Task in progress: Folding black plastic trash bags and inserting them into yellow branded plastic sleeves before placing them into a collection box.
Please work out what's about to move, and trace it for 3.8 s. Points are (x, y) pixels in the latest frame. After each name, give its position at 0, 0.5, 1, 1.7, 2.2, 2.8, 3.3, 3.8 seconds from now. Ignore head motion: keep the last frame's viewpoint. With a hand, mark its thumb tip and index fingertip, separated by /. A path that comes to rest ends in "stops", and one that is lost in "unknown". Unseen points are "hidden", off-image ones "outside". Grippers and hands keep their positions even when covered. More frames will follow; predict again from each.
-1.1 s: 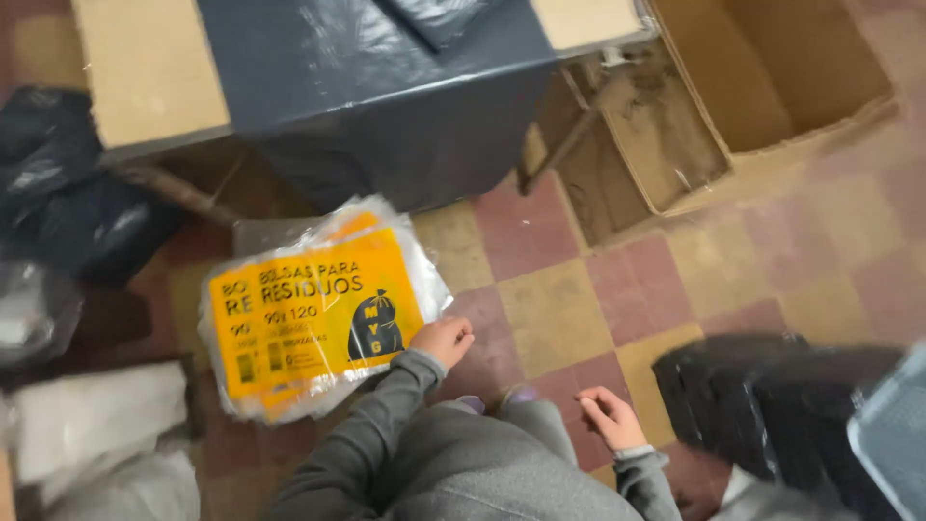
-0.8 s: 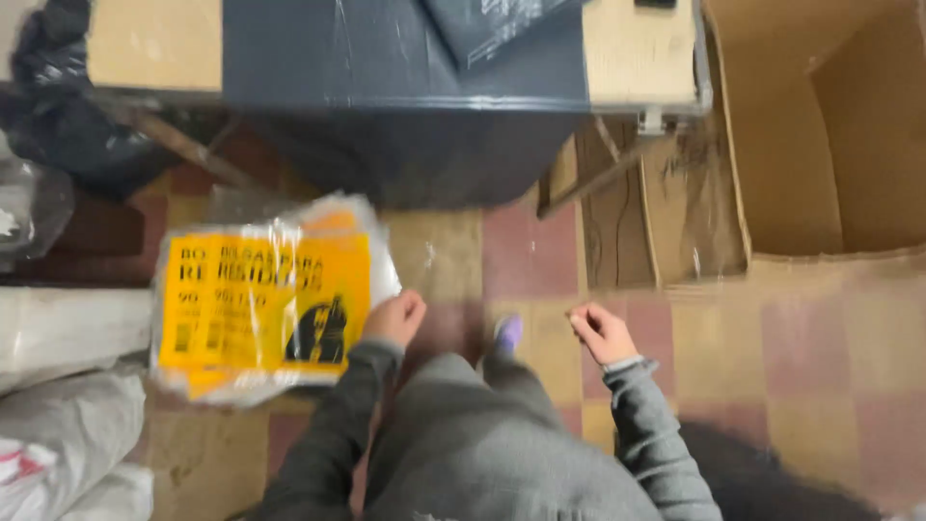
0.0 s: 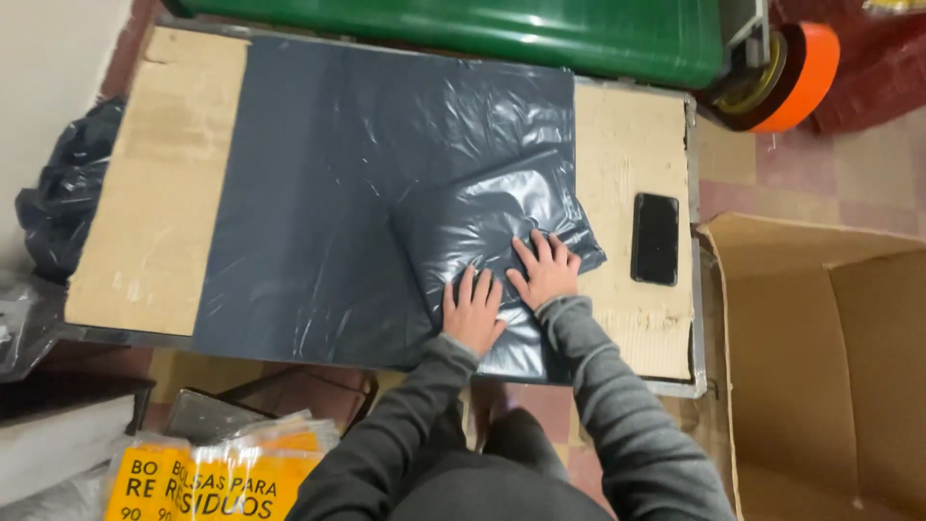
folded black trash bags: (495, 232) (488, 244) (531, 235) (592, 242) (605, 342) (549, 344) (531, 352) (452, 360)
yellow branded plastic sleeve: (253, 489) (253, 489) (222, 468) (280, 450) (326, 229) (340, 232) (336, 250) (342, 228)
left hand: (504, 325)/(497, 281) (490, 295)/(499, 280) (304, 471)/(303, 465) (237, 499)/(221, 494) (428, 273)/(424, 264) (417, 297)/(408, 280) (405, 296)/(398, 288) (328, 327)/(316, 326)
right hand: (508, 270)/(516, 235) (595, 215)/(574, 239) (589, 226)/(591, 220) (667, 245)/(670, 239) (685, 344)/(677, 323) (622, 339)/(611, 327) (600, 336)/(589, 324) (530, 401)/(526, 397)

